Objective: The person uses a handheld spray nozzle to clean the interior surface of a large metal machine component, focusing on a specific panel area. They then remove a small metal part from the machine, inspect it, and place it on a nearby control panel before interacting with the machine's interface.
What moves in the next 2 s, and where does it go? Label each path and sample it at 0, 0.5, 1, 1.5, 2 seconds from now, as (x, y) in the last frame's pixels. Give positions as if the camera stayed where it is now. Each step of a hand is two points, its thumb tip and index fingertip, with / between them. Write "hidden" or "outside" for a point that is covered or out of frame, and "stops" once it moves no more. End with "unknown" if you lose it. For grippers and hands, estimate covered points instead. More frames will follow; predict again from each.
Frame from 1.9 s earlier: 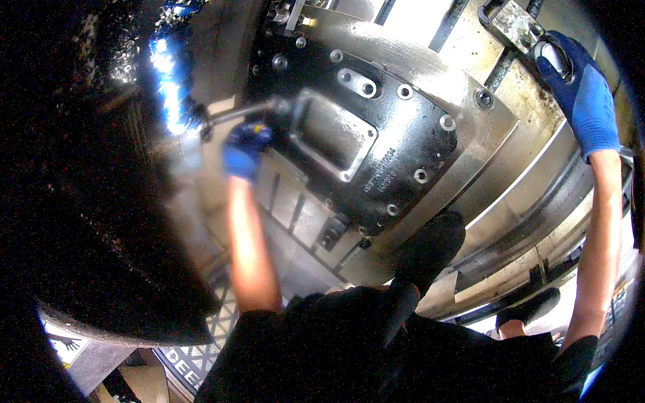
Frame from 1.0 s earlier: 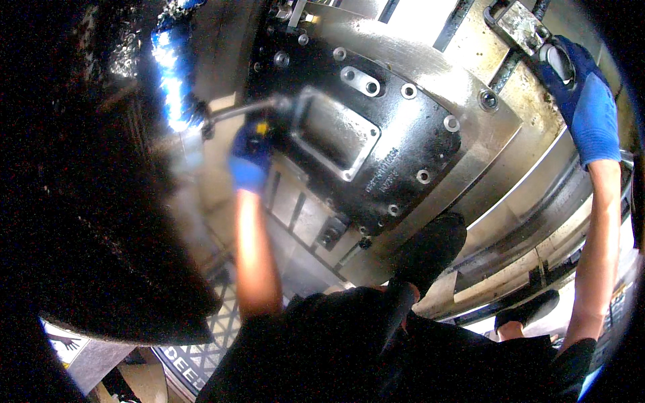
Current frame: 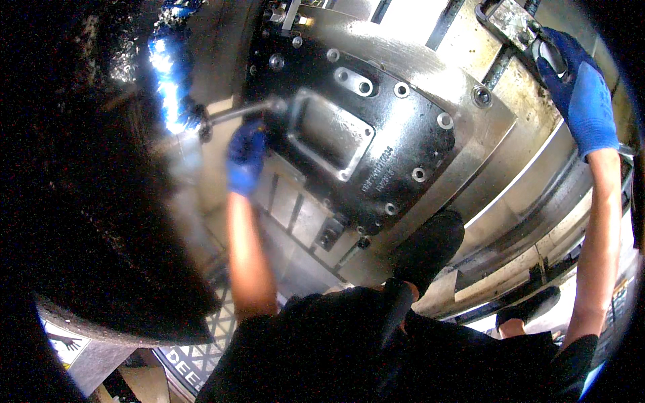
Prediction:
left hand: (264, 138)/(257, 124) (265, 134)/(260, 120) (263, 136)/(257, 122) (233, 117)/(222, 96) (210, 121)/(211, 108)

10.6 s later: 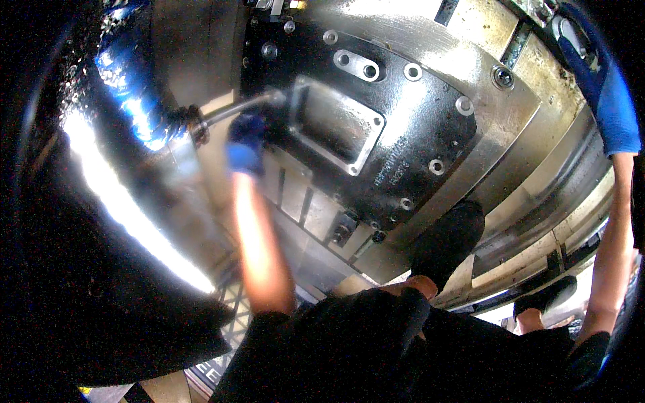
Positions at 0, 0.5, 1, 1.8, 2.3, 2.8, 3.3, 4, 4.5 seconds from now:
left hand: (253, 120)/(254, 115) (264, 120)/(259, 111) (267, 119)/(261, 107) (265, 120)/(257, 110) (269, 119)/(259, 111) (264, 115)/(259, 113) (265, 116)/(263, 110) (261, 119)/(262, 111) (254, 113)/(254, 109)

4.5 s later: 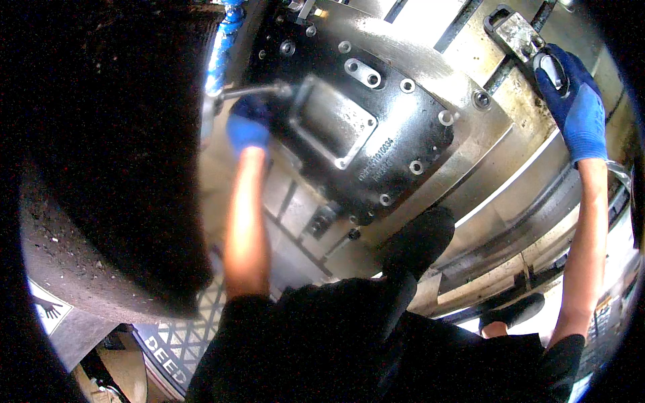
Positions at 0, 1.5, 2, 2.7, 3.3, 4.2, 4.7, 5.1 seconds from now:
small yellow flag-handle key: hidden hidden hidden hidden hidden (261, 76) (271, 60) (278, 60)
left hand: (258, 101)/(259, 98) (254, 86)/(257, 86) (259, 93)/(256, 92) (227, 92)/(219, 76) (239, 94)/(226, 81) (226, 89)/(226, 77) (237, 89)/(221, 77) (220, 91)/(213, 78)

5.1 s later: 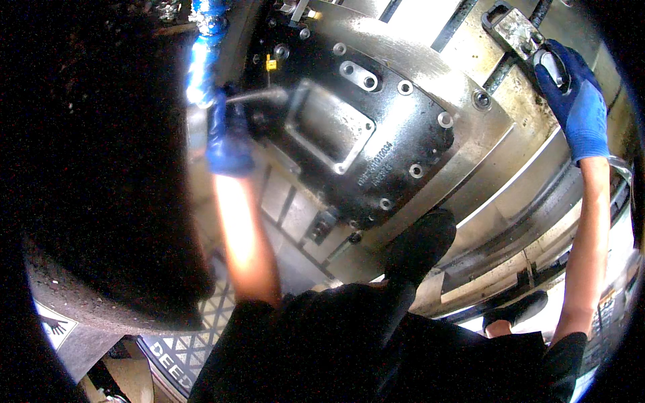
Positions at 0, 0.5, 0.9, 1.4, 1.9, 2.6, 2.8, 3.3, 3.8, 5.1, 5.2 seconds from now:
small yellow flag-handle key: (271, 65) (271, 66) (267, 67) (255, 79) (255, 94) (256, 110) (255, 109) (256, 106) (257, 110) (253, 109) (252, 109)
left hand: (213, 100)/(206, 86) (220, 102)/(214, 85) (222, 98)/(216, 87) (216, 103)/(214, 87) (220, 101)/(219, 88) (251, 117)/(247, 105) (255, 114)/(250, 104) (255, 117)/(254, 107) (256, 106)/(261, 99) (253, 115)/(253, 106) (251, 115)/(251, 107)

